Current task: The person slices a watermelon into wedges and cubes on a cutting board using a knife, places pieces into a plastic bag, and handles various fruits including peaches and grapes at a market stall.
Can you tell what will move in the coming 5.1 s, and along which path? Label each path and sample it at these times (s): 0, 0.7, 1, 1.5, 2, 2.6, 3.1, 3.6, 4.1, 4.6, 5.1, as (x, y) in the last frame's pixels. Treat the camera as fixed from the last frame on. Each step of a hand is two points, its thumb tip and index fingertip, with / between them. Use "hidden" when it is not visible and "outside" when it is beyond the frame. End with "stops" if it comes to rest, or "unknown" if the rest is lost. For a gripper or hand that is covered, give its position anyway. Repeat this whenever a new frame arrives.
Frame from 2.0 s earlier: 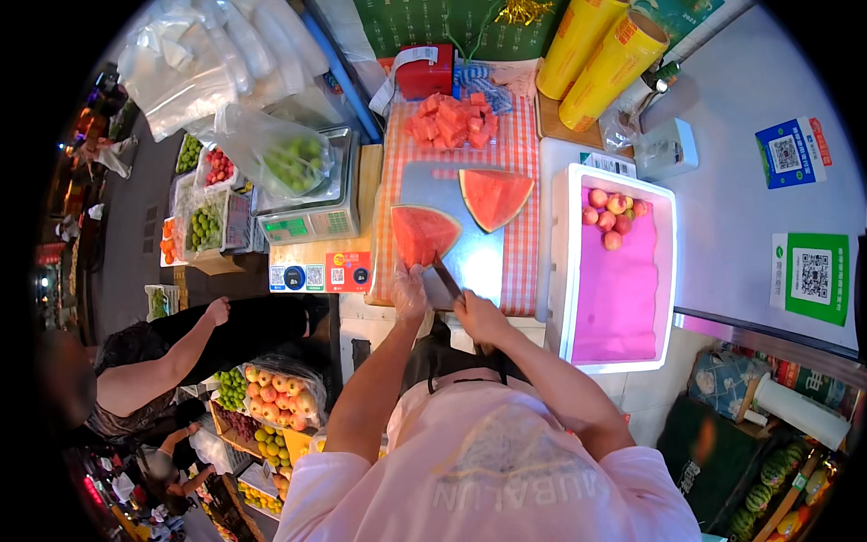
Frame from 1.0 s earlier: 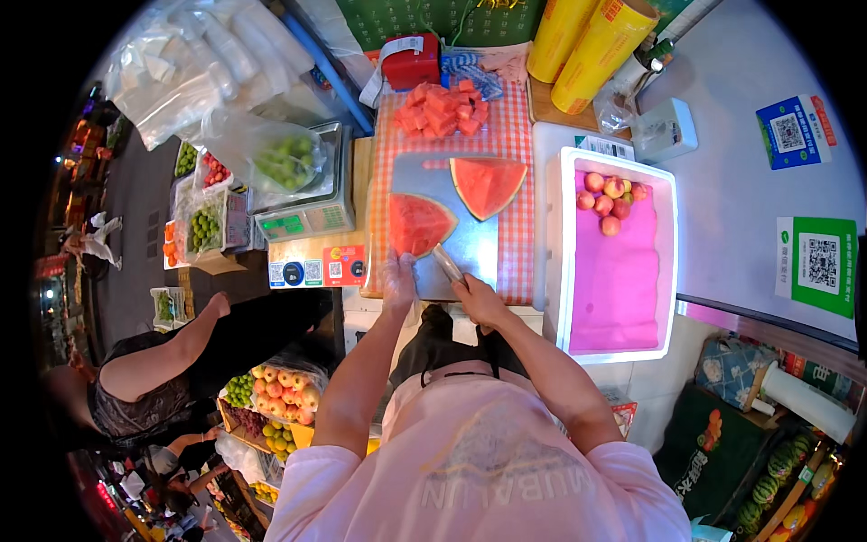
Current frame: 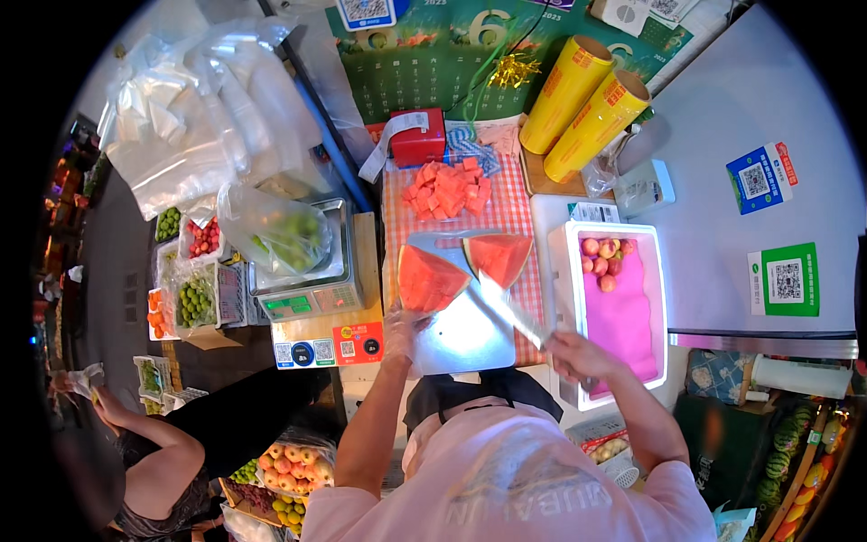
kitchen knife: (516, 316) (492, 180) (493, 182) (493, 177) hidden hidden (441, 222) (434, 235) (444, 222) (492, 229) (487, 270)
watermelon wedge: (429, 279) (451, 186) (452, 187) (440, 203) (435, 209) (424, 214) (410, 209) (412, 207) (404, 211) (376, 259) (431, 490)
left hand: (419, 309)/(417, 293) (427, 200)/(432, 202) (428, 199)/(432, 203) (417, 208)/(422, 206) (413, 218)/(416, 217) (406, 221)/(410, 219) (398, 222)/(404, 219) (396, 219)/(401, 222) (390, 218)/(395, 215) (361, 294)/(360, 276) (442, 509)/(439, 504)
right hand: (543, 338)/(541, 348) (502, 193)/(506, 191) (504, 194)/(507, 190) (512, 195)/(519, 191) (509, 170)/(511, 164) (514, 176)/(511, 169) (484, 237)/(490, 232) (460, 257)/(471, 254) (456, 247)/(467, 251) (500, 253)/(498, 265) (502, 283)/(499, 291)

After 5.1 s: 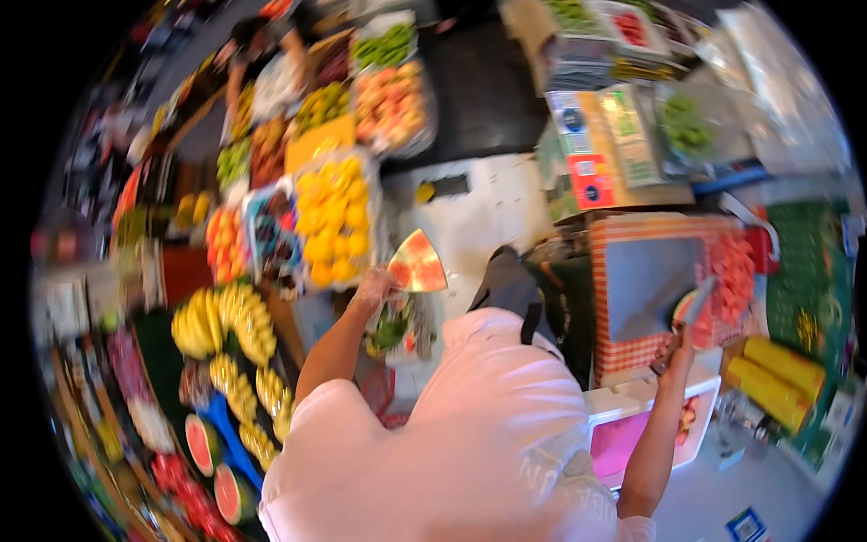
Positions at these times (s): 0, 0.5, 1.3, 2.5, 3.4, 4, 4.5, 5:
kitchen knife: (695, 308) (699, 306) (665, 344) (630, 281) (662, 305) (630, 331) (678, 281) (646, 280)
watermelon wedge: (685, 310) (685, 310) (687, 315) (663, 265) (660, 262) (653, 260) (669, 269) (667, 270)
left hand: (395, 281)/(398, 276) (338, 291)/(343, 297) (687, 287)/(695, 286) (632, 263)/(639, 247) (632, 262)/(636, 250) (622, 260)/(624, 247) (639, 265)/(643, 255) (633, 265)/(640, 249)
right hand: (687, 322)/(674, 320) (688, 326)/(674, 324) (652, 339)/(651, 343) (617, 292)/(609, 301) (645, 314)/(633, 318) (615, 342)/(599, 346) (660, 294)/(651, 302) (639, 282)/(631, 290)

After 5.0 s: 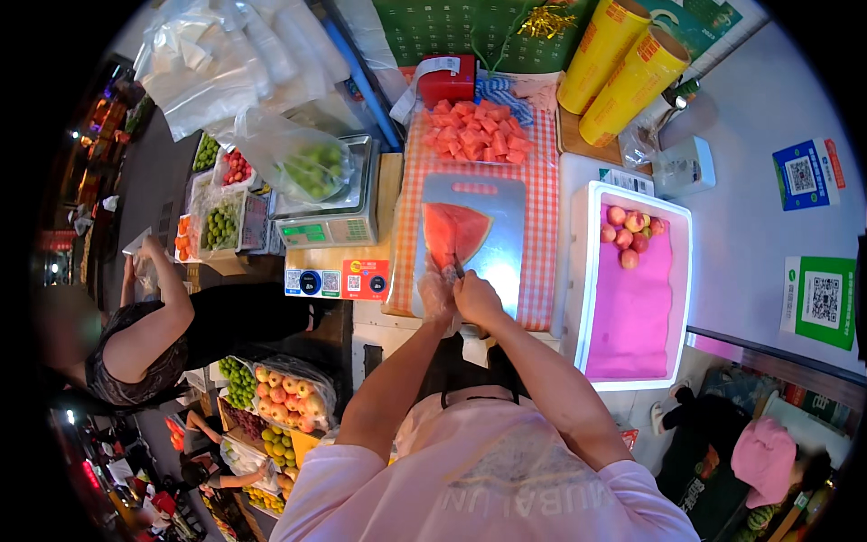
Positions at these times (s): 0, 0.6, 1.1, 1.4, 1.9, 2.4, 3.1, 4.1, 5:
kitchen knife: (458, 266) (473, 254) (496, 241) (476, 269) (503, 317) (482, 250) (465, 296) (482, 253) hidden
watermelon wedge: (455, 230) (451, 233) (448, 234) (447, 233) (465, 240) (462, 240) (461, 239) (487, 241) (516, 259)
left hand: (445, 269)/(431, 254) (443, 269)/(427, 246) (439, 267)/(427, 248) (437, 267)/(427, 250) (444, 272)/(432, 255) (448, 270)/(438, 259) (456, 275)/(455, 267) (575, 275)/(570, 267) (626, 323)/(619, 319)
right hand: (456, 280)/(467, 284) (472, 275)/(481, 281) (502, 267)/(505, 277) (481, 284)/(483, 293) (515, 343)/(513, 355) (487, 281)/(498, 284) (469, 328)/(475, 329) (483, 291)/(483, 292) (486, 294)/(484, 291)

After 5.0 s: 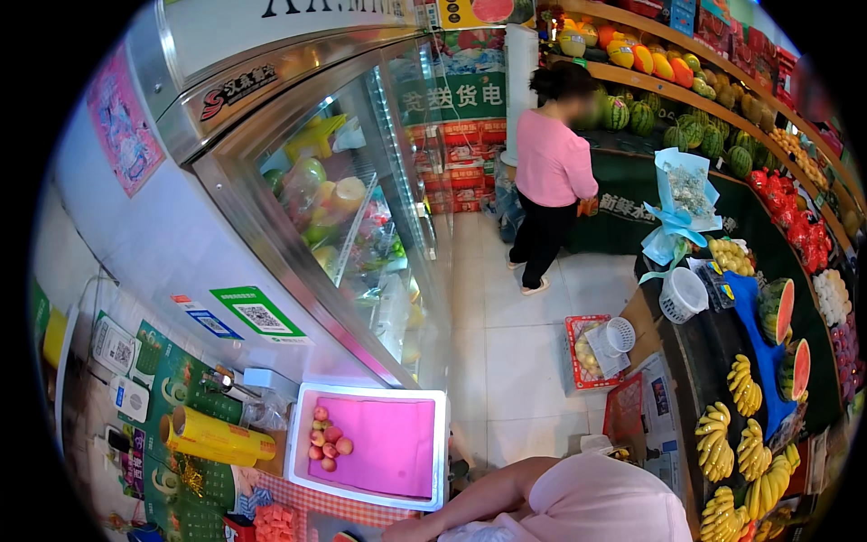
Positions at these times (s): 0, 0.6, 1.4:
watermelon wedge: (347, 538) outside outside
left hand: (403, 438)/(406, 439) (405, 436)/(410, 439) (375, 533)/(383, 533)

